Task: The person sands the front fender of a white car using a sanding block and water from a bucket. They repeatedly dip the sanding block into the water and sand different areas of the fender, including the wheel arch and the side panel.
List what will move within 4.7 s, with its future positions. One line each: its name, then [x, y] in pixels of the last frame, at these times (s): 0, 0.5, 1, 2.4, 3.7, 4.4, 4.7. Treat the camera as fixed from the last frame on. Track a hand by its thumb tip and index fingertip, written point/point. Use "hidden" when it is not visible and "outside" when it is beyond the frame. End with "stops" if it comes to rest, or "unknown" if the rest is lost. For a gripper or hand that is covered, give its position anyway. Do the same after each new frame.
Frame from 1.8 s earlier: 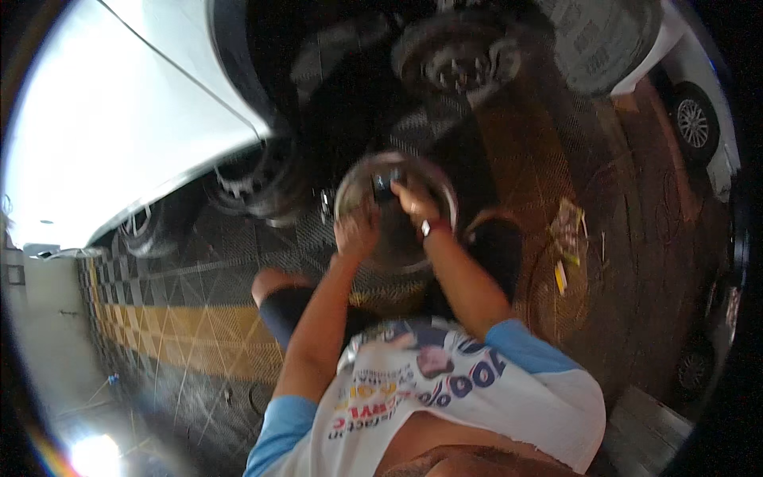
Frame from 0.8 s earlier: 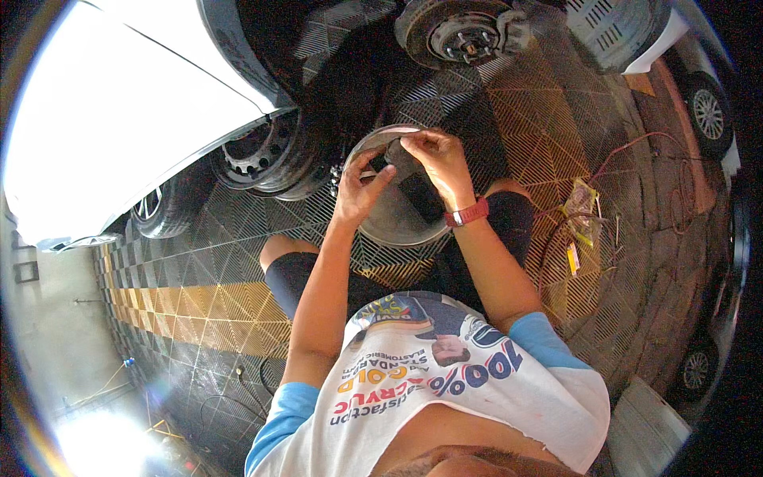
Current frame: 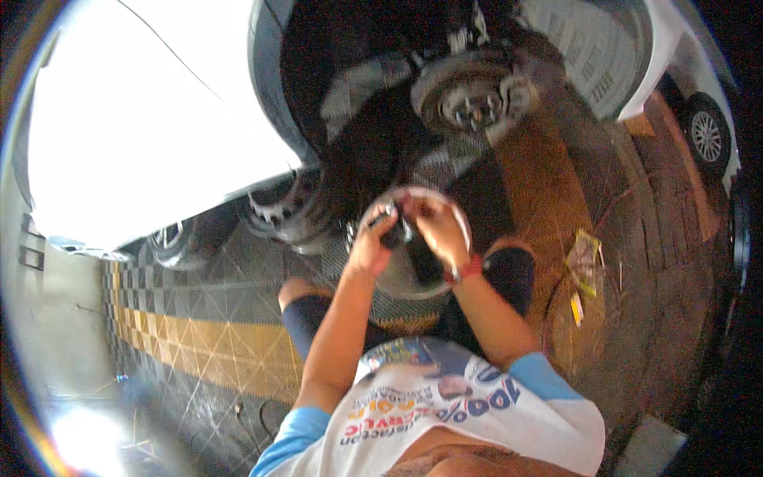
small dark sanding pad: [395, 227] [371, 101] outside outside hidden hidden hidden
left hand: [394, 213]/[397, 202] [329, 14]/[339, 3] outside outside unknown
right hand: [404, 210]/[404, 208] [430, 209]/[453, 185] [432, 206]/[449, 192] [428, 210]/[444, 200] stops

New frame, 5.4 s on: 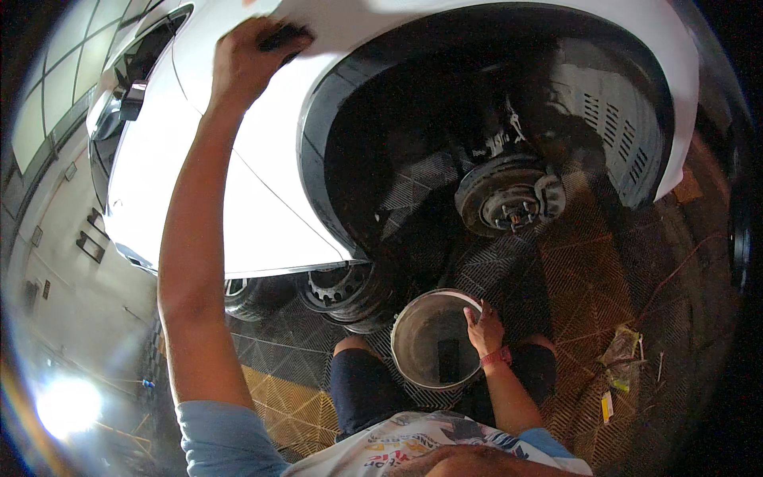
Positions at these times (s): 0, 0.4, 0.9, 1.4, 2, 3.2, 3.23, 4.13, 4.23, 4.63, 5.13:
small dark sanding pad: [284, 39] [276, 42] [313, 43] [323, 108] [428, 339] [403, 321] [409, 319] [418, 316] [424, 317] [421, 316] hidden
large black sanding block: [448, 360] [448, 360] [448, 360] [448, 360] [448, 360] [445, 331] [442, 332] [407, 312] [408, 314] [412, 310] [420, 310]
left hand: [306, 43]/[290, 29] [302, 41]/[282, 36] [335, 49]/[321, 32] [341, 112]/[318, 107] [424, 348]/[425, 329] [408, 318]/[414, 311] [399, 316]/[411, 309] [399, 323]/[401, 296] [410, 323]/[398, 296] [406, 322]/[398, 297] [413, 311]/[404, 287]
right hand: [466, 309]/[484, 299] [464, 309]/[482, 299] [461, 312]/[480, 304] [469, 307]/[485, 300] [445, 336]/[446, 330] [445, 319]/[457, 295] [442, 320]/[454, 296] [419, 320]/[430, 295] [426, 318]/[429, 298] [429, 318]/[434, 304] [419, 314]/[428, 298]

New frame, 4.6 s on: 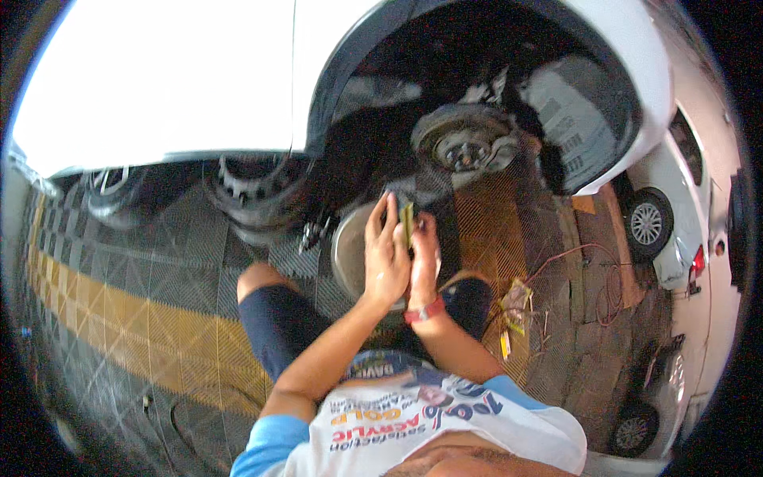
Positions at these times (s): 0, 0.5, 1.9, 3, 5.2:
large black sanding block: [401, 215] [394, 218] outside outside hidden
left hand: [401, 226]/[390, 197] [380, 218]/[364, 190] [351, 245]/[350, 235] [350, 246]/[348, 237] [231, 441]/[239, 461]
right hand: [414, 226]/[412, 214] [401, 221]/[403, 206] outside outside outside

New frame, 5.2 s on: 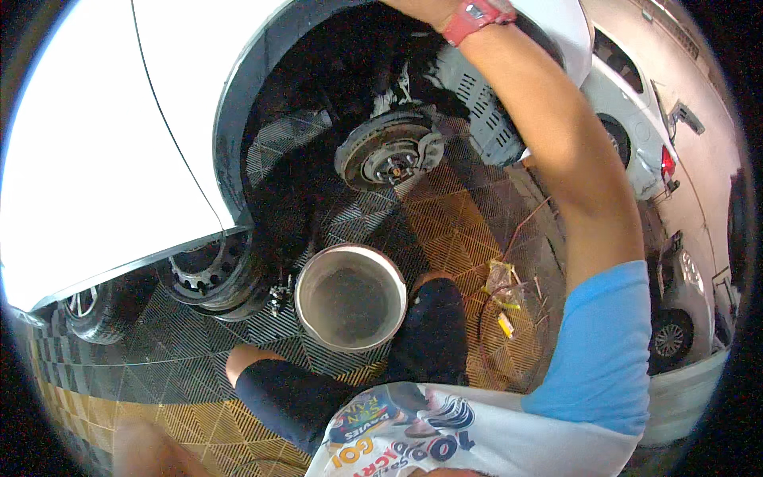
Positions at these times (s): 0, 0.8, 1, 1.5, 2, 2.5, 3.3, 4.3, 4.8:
large black sanding block: hidden outside outside outside outside outside [325, 303] [344, 135] outside
left hand: outside [315, 289]/[294, 275] [320, 288]/[301, 273] [314, 294]/[295, 275] [318, 291]/[301, 272] [316, 286]/[299, 269] [322, 273]/[327, 280] [365, 215]/[374, 181] outside
right hand: outside outside outside outside outside outside [352, 260]/[342, 256] [365, 247]/[364, 239] [368, 256]/[374, 245]

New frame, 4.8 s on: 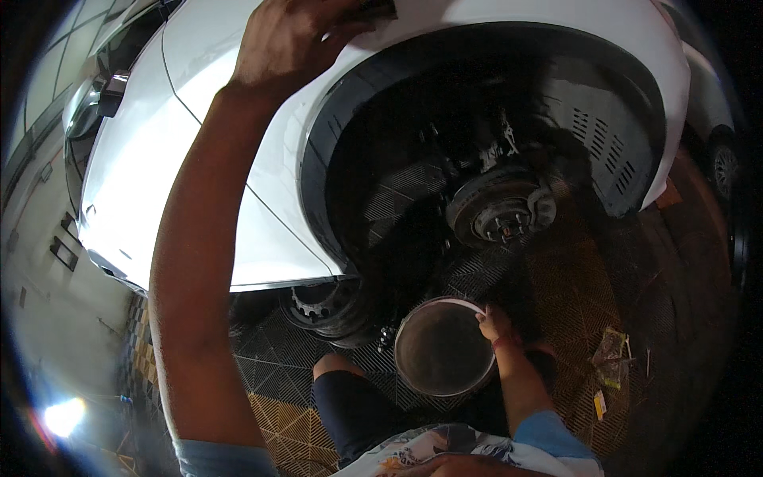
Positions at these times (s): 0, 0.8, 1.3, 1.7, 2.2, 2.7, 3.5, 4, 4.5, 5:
large black sanding block: [358, 12] [273, 50] [274, 42] [262, 54] outside [302, 17] [312, 57] [251, 94] [250, 50] [279, 18]
left hand: [356, 21]/outside [287, 64]/[330, 46] [285, 55]/[331, 36] [271, 70]/[311, 47] outside [314, 36]/[342, 8] [325, 71]/[349, 45] [272, 106]/[293, 78] [264, 62]/[291, 38] outside
right hand: [476, 313]/[487, 303] [469, 315]/[478, 314] [470, 316]/[478, 313] [470, 317]/[481, 314] stops

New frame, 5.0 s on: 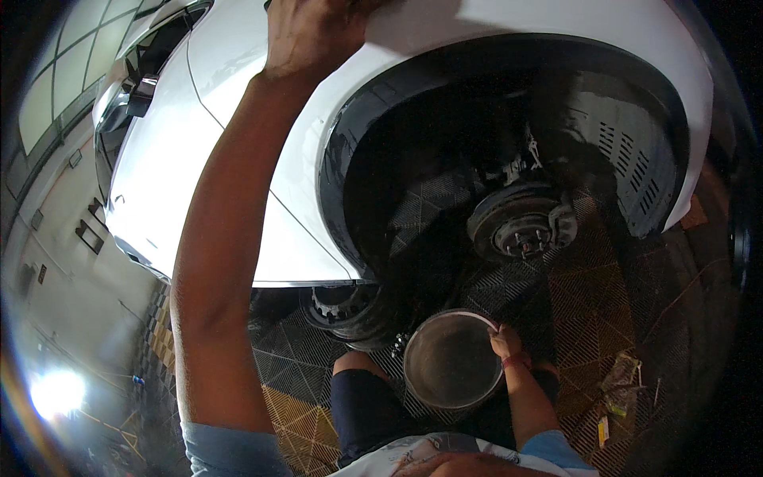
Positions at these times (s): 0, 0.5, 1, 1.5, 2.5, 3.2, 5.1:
large black sanding block: [290, 38] [322, 6] [285, 66] [291, 73] [336, 217] [465, 264] outside
left hand: outside [330, 13]/outside [298, 76]/[323, 51] [310, 84]/[336, 59] [353, 217]/[332, 192] [435, 340]/[431, 314] [436, 347]/[434, 334]
right hand: [487, 328]/[500, 332] [486, 327]/[498, 328] [485, 328]/[496, 329] [486, 327]/[498, 328] [485, 321]/[497, 309] [450, 275]/[469, 243] [390, 16]/outside

